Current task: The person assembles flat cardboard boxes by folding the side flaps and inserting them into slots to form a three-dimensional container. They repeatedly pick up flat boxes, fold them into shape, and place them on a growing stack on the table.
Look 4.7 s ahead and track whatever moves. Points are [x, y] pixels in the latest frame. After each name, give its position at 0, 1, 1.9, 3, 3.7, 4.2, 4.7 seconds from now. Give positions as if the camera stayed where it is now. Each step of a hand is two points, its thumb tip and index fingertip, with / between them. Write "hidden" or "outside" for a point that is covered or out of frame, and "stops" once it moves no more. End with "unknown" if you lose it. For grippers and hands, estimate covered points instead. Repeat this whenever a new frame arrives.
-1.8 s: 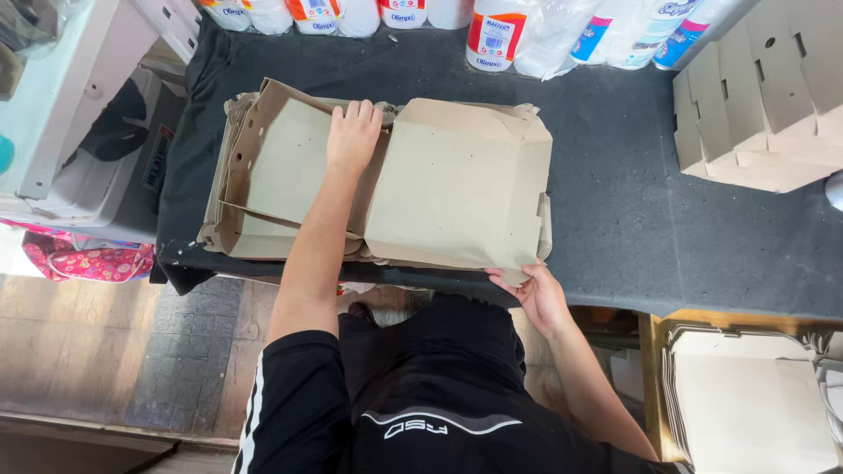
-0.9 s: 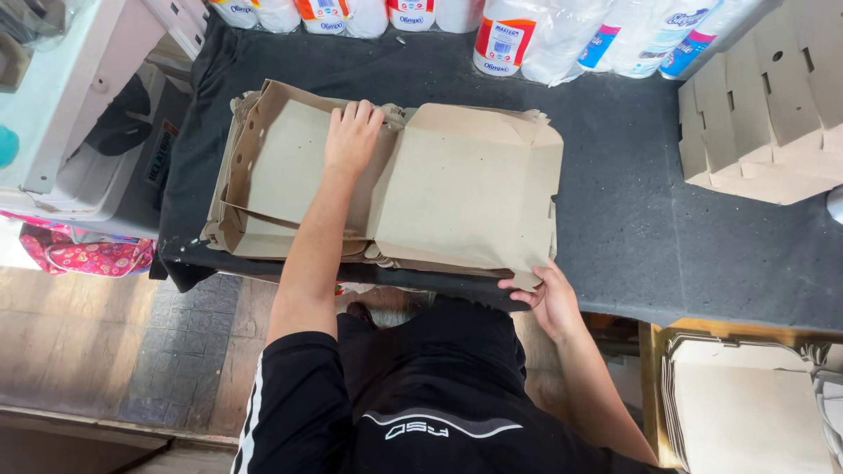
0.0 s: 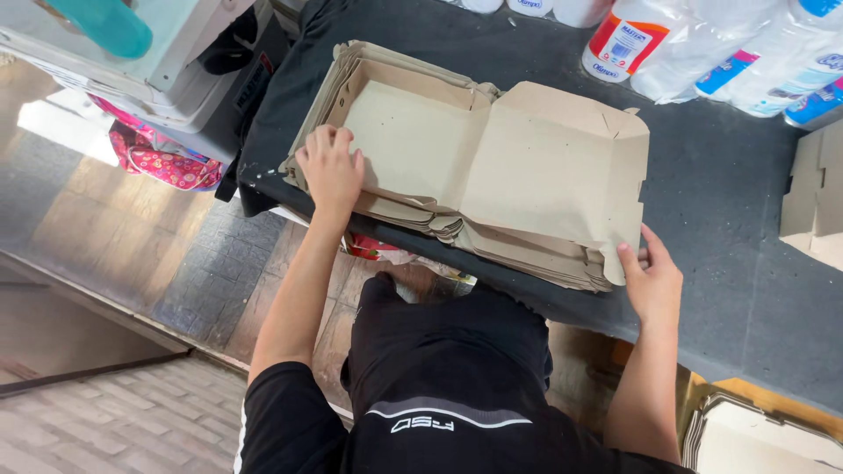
left hand: [356, 155]/[347, 145] [319, 145]/[326, 148] [331, 140]/[334, 142] [330, 132]/[332, 135] [328, 131]/[330, 135] [333, 129]/[328, 132] [332, 130]/[330, 128]
right hand: [625, 246]/[642, 229] [419, 231]/[416, 197] [410, 250]/[405, 216] stops

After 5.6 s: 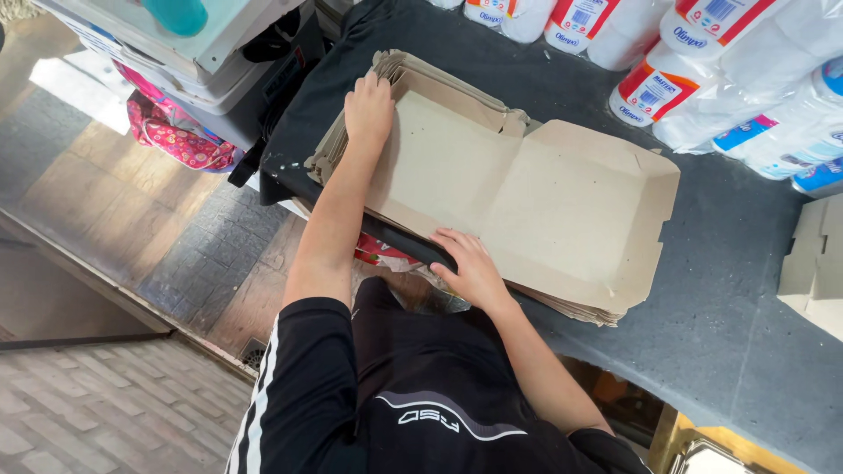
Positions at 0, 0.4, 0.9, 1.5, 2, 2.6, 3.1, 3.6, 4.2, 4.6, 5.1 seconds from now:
left hand: [388, 102]/[383, 98] [379, 88]/[386, 85] [389, 84]/[389, 72] [411, 93]/[404, 69] [416, 91]/[406, 71] [415, 109]/[406, 92] [449, 146]/[445, 129] [589, 201]/[588, 177] [572, 202]/[578, 180] [572, 202]/[577, 180] [607, 198]/[601, 164]
right hand: [433, 265]/[430, 236] [434, 259]/[431, 234] [435, 257]/[431, 232] [436, 261]/[430, 230] [439, 256]/[428, 229] [436, 265]/[429, 231] [457, 266]/[452, 236] [577, 278]/[586, 260] [612, 291]/[624, 292] [631, 298]/[641, 286] [621, 312]/[613, 296]

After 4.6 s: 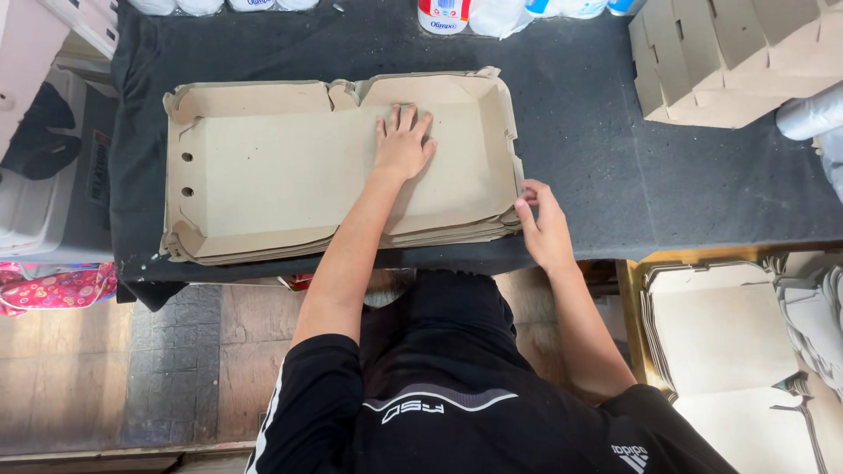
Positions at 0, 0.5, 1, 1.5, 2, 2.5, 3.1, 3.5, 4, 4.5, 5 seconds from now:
brown cardboard pizza box: hidden hidden hidden hidden outside outside outside outside outside [641, 10] [436, 125]
left hand: [434, 140]/[429, 117] [458, 121]/[437, 92] [463, 118]/[438, 89] [469, 131]/[449, 105] [541, 199]/[532, 162] [538, 198]/[534, 162] [536, 196]/[530, 162] [535, 196]/[530, 162] [534, 188]/[530, 156] [519, 157]/[508, 108] [441, 163]/[414, 117]
right hand: [519, 201]/[522, 186] [521, 216]/[507, 206] [511, 225]/[508, 208] [516, 224]/[515, 205] [710, 116]/[731, 98] [822, 22]/outside [807, 12]/outside unknown

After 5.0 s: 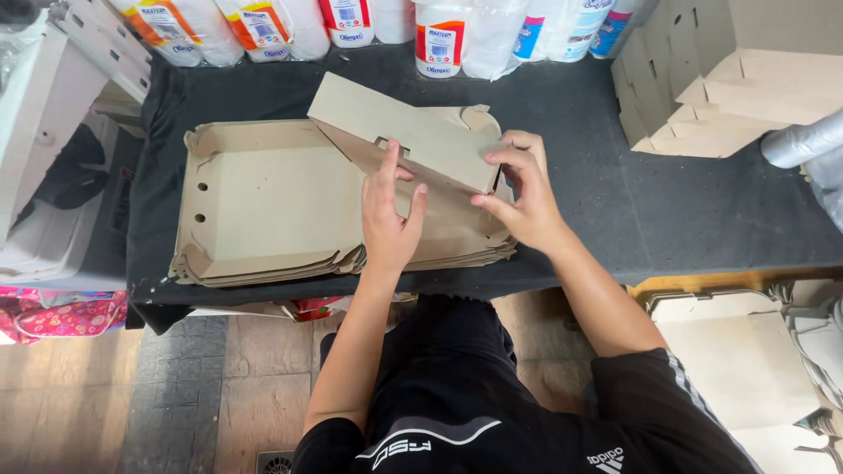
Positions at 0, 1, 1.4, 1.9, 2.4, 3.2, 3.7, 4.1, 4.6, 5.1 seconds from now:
brown cardboard pizza box: [411, 147] [398, 162] [407, 166] [401, 168] [400, 173] [390, 176] [398, 174] stops
left hand: [422, 185]/[394, 142] [396, 227]/[375, 183] [333, 233]/[325, 192] [344, 284]/[298, 224] [322, 275]/[320, 277] [284, 277]/[304, 268] [397, 244]/[394, 230] [416, 239]/[412, 233] [404, 232]/[403, 237] [406, 231]/[403, 237]
right hand: [472, 196]/[486, 155] [480, 179]/[495, 145] [557, 121]/[569, 109] [576, 148]/[576, 147] [569, 155]/[567, 158] [552, 163]/[549, 157] [493, 198]/[489, 184] [478, 209]/[480, 190] [443, 244]/[435, 241] [400, 201]/[392, 190]

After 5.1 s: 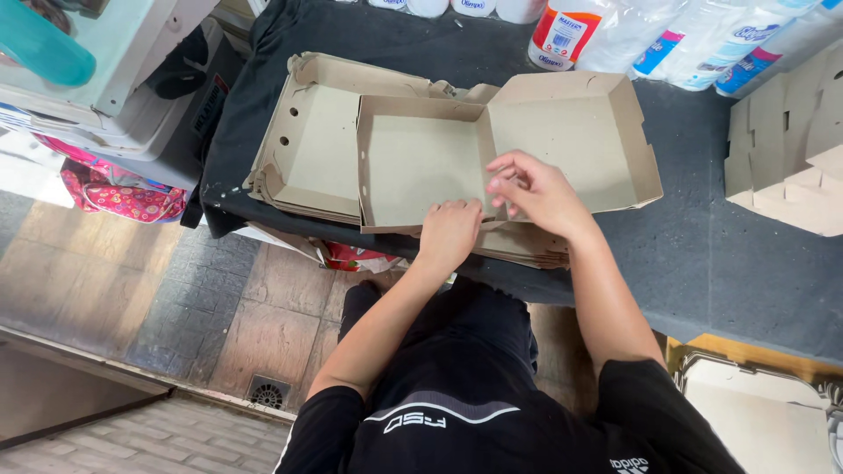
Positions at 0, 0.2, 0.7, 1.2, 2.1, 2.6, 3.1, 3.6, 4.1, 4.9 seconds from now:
brown cardboard pizza box: [493, 155] [498, 158] [497, 151] [499, 153] [496, 153] [493, 155] [499, 157] [500, 158] [500, 164] [516, 162]
left hand: [479, 213]/[473, 219] [487, 220]/[477, 224] [433, 213]/[431, 208] [384, 216]/[354, 198] [405, 219]/[378, 200] [411, 224]/[371, 200] [418, 232]/[383, 204] [419, 238]/[388, 207] [424, 247]/[397, 211] [428, 261]/[424, 226]
right hand: [494, 182]/[487, 169] [481, 134]/[480, 123] [462, 102]/[456, 99] [463, 105]/[453, 100] [436, 112]/[439, 89] [382, 198]/[379, 183] [390, 194]/[387, 178] [391, 201]/[390, 174] [389, 138]/[390, 131] [388, 135]/[388, 124]

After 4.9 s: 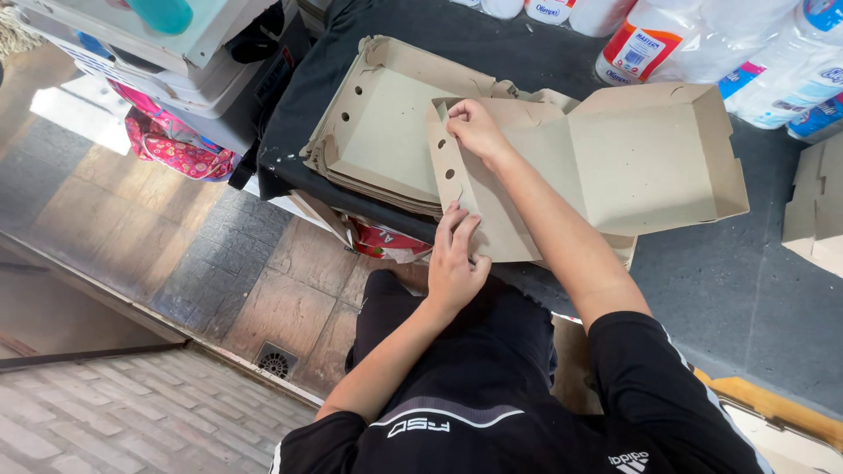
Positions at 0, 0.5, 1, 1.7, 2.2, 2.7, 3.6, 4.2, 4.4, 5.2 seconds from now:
brown cardboard pizza box: [577, 171] [579, 169] [575, 169] [559, 161] [509, 153] [488, 155] [504, 155] stops
left hand: [473, 254]/[477, 218] [469, 262]/[469, 224] [465, 259]/[455, 223] [431, 239]/[419, 204] [344, 171]/[324, 141] [322, 154]/[307, 126] [583, 251]/[584, 247] [587, 245]/[580, 248] [589, 250]/[581, 251] [585, 266]/[580, 266]
right hand: [449, 127]/[450, 116] [442, 139]/[442, 133] [433, 136]/[435, 133] [421, 113]/[424, 108] [426, 165]/[422, 152] [514, 189]/[509, 172] [658, 165]/[657, 155] [630, 139]/[623, 134] [628, 138]/[619, 135] [652, 168]/[655, 142]

